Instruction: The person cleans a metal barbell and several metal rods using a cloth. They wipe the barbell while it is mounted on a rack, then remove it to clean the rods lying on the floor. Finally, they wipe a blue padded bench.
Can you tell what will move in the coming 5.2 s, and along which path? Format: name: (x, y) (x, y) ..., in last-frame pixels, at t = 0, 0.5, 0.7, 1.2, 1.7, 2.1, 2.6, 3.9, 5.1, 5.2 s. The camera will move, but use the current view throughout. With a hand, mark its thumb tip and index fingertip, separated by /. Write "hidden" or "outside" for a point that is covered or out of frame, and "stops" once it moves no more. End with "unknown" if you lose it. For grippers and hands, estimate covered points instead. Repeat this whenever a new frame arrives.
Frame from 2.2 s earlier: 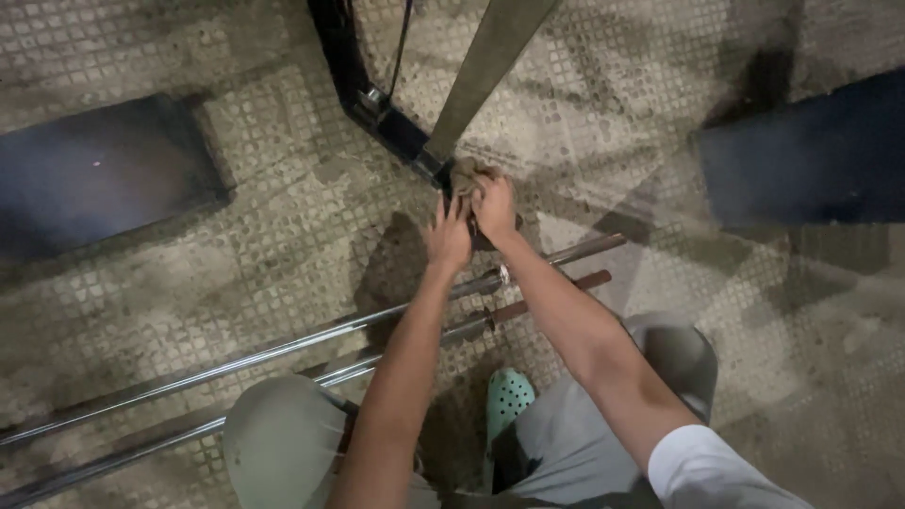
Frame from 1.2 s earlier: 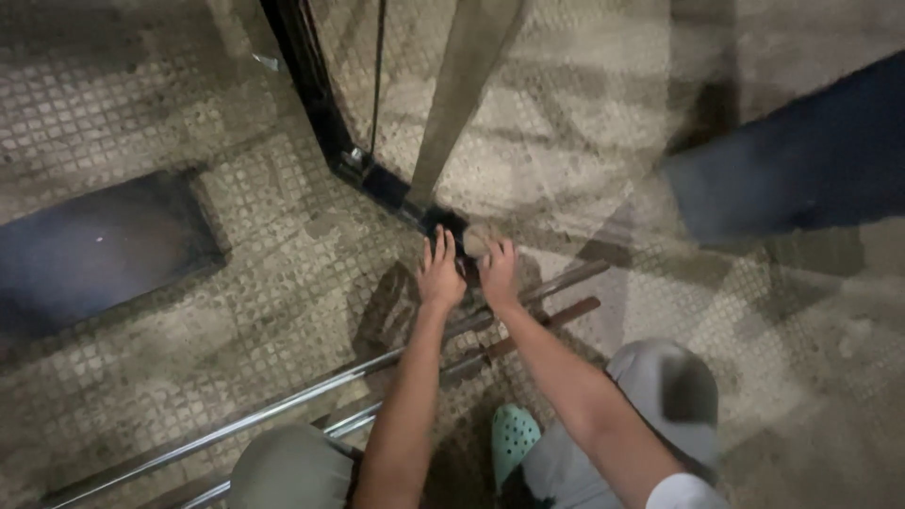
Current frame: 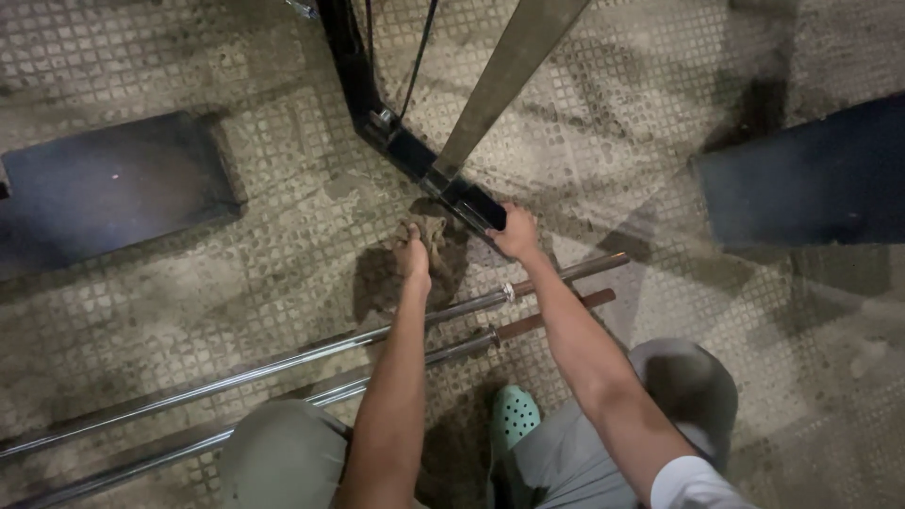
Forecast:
olive-brown cloth: (436, 249) (451, 233) (470, 225) (463, 218) (490, 218) (501, 217) (509, 226) (417, 321) (420, 309) (440, 321)
left hand: (411, 221)/(411, 239) (448, 222)/(440, 223) (481, 221)/(470, 218) (474, 223)/(469, 209) (505, 235)/(502, 210) (488, 218)/(488, 193) (456, 212)/(451, 202) (349, 325)/(326, 315) (291, 315)/(280, 305) (292, 325)/(280, 312)
right hand: (487, 230)/(500, 203) (486, 235)/(503, 211) (488, 229)/(502, 200) (494, 226)/(495, 205) (521, 208)/(522, 193) (517, 207)/(518, 204) (506, 219)/(515, 215) (407, 346)/(408, 327) (414, 313)/(430, 302) (441, 319)/(457, 310)

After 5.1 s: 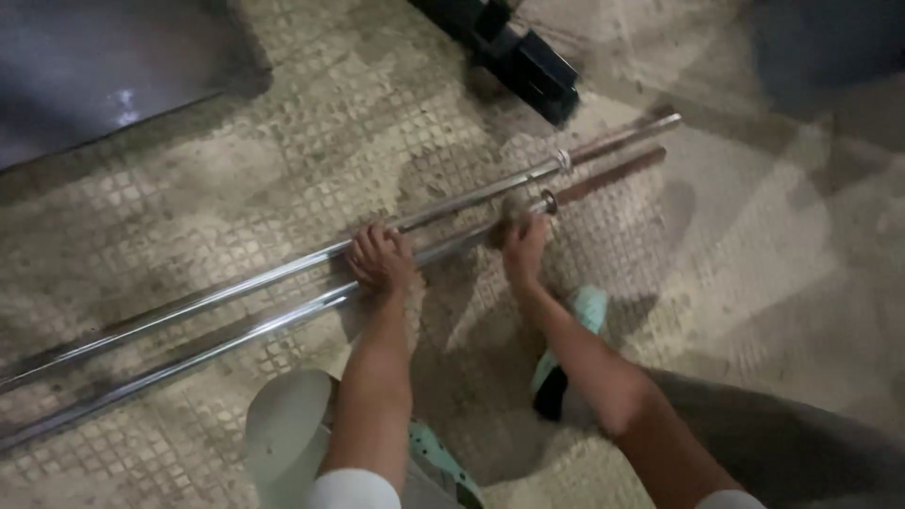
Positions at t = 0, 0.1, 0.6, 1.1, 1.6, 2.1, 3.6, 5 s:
olive-brown cloth: (515, 215) (538, 221) (533, 216) (530, 204) (406, 241) (531, 185) (347, 261) (248, 330)
left hand: (394, 228)/(382, 220) (395, 240)/(382, 228) (408, 241)/(393, 233) (402, 236)/(378, 226) (381, 233)/(368, 238) (376, 239)/(366, 235) (373, 253)/(366, 251) (267, 319)/(250, 314)
right hand: (509, 219)/(523, 208) (543, 216)/(553, 208) (518, 231)/(521, 211) (523, 214)/(519, 197) (415, 262)/(383, 240) (517, 207)/(507, 180) (432, 208)/(433, 207) (433, 198)/(435, 193)

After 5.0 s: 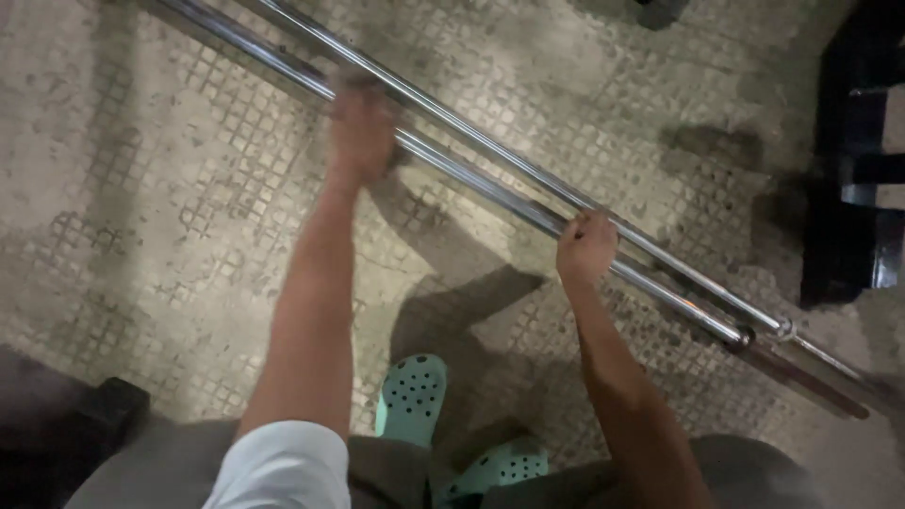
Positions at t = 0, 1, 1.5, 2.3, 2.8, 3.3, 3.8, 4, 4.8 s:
olive-brown cloth: (365, 102) hidden hidden (280, 81) (512, 235) (643, 284) (642, 274) (654, 277) (735, 313)
right hand: (575, 216)/(581, 215) (474, 166)/(471, 146) (293, 49)/(222, 1) (350, 115)/(338, 64) (560, 268)/(570, 247) (640, 307)/(661, 287) (642, 285)/(636, 271) (663, 282)/(648, 276) (723, 329)/(749, 312)

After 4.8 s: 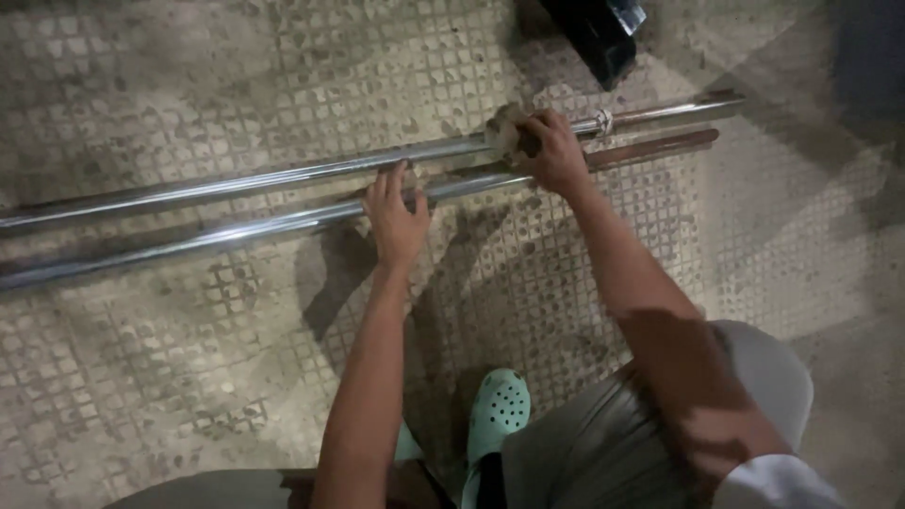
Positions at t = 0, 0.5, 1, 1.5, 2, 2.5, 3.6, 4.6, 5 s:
olive-brown cloth: (515, 134) (520, 144) (383, 171) (366, 167) (347, 180) (346, 189) (54, 241) outside outside
left hand: (420, 189)/(401, 159) (422, 192)/(399, 164) (347, 195)/(329, 174) (307, 197)/(285, 183) (280, 200)/(260, 202) (256, 212)/(234, 219) (69, 241)/(40, 252) outside outside
right hand: (521, 155)/(522, 122) (529, 158)/(520, 146) (382, 185)/(371, 166) (369, 184)/(353, 167) (355, 202)/(338, 188) (354, 210)/(334, 192) (106, 246)/(56, 238) outside outside

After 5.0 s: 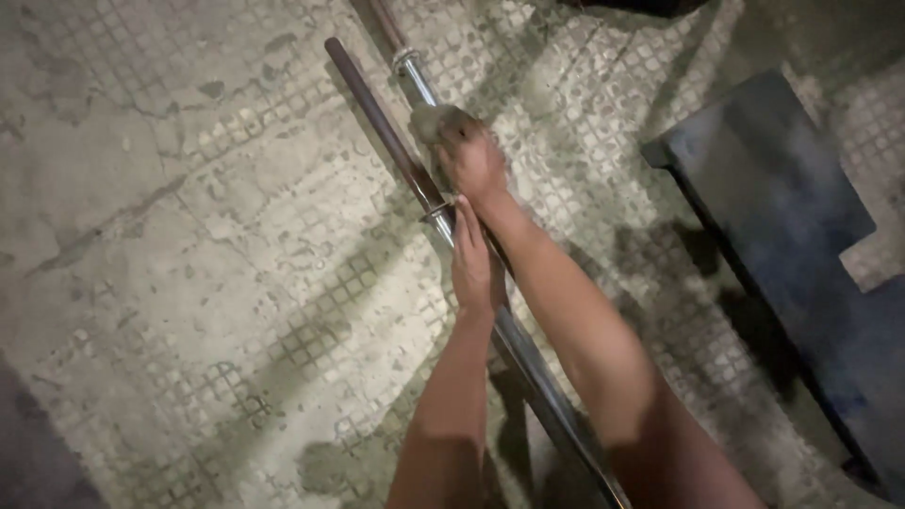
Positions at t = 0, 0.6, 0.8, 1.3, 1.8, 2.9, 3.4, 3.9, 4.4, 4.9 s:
olive-brown cloth: (441, 131) (413, 106) (426, 128) (520, 299) (559, 383) hidden hidden hidden hidden hidden
left hand: (481, 239)/(463, 199) (469, 232)/(444, 191) (462, 222)/(450, 173) (475, 196)/(462, 179) (512, 259)/(499, 251) unknown
right hand: (439, 146)/(441, 125) (415, 122)/(424, 99) (439, 144)/(439, 126) (521, 309)/(531, 292) (596, 387)/(585, 359) unknown

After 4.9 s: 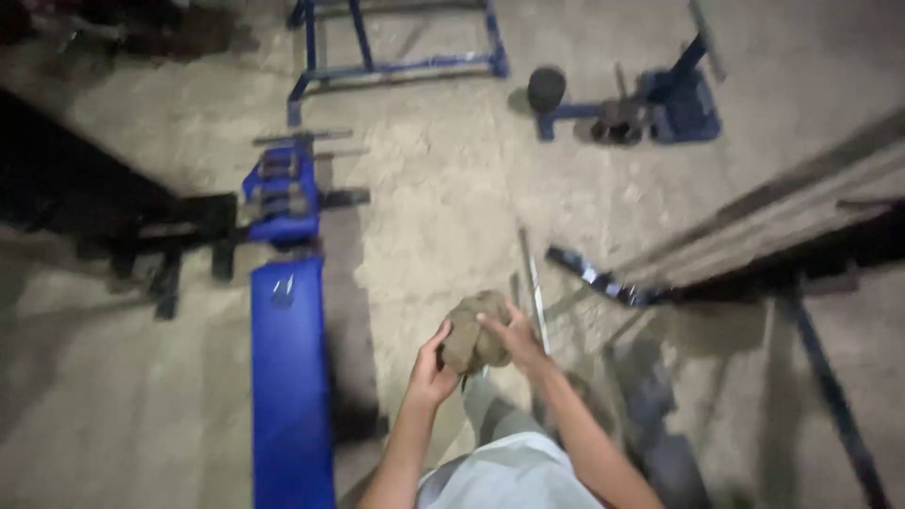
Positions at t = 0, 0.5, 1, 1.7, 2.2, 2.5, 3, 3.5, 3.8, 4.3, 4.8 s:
olive-brown cloth: (475, 332) (483, 225) (467, 124) outside outside outside outside outside outside outside outside
left hand: (447, 322)/(462, 317) (462, 217)/(462, 216) (450, 116)/(451, 113) outside outside outside outside outside outside outside outside
right hand: (482, 312)/(491, 295) (493, 210)/(492, 200) (481, 113)/(476, 112) outside outside outside outside outside outside outside outside

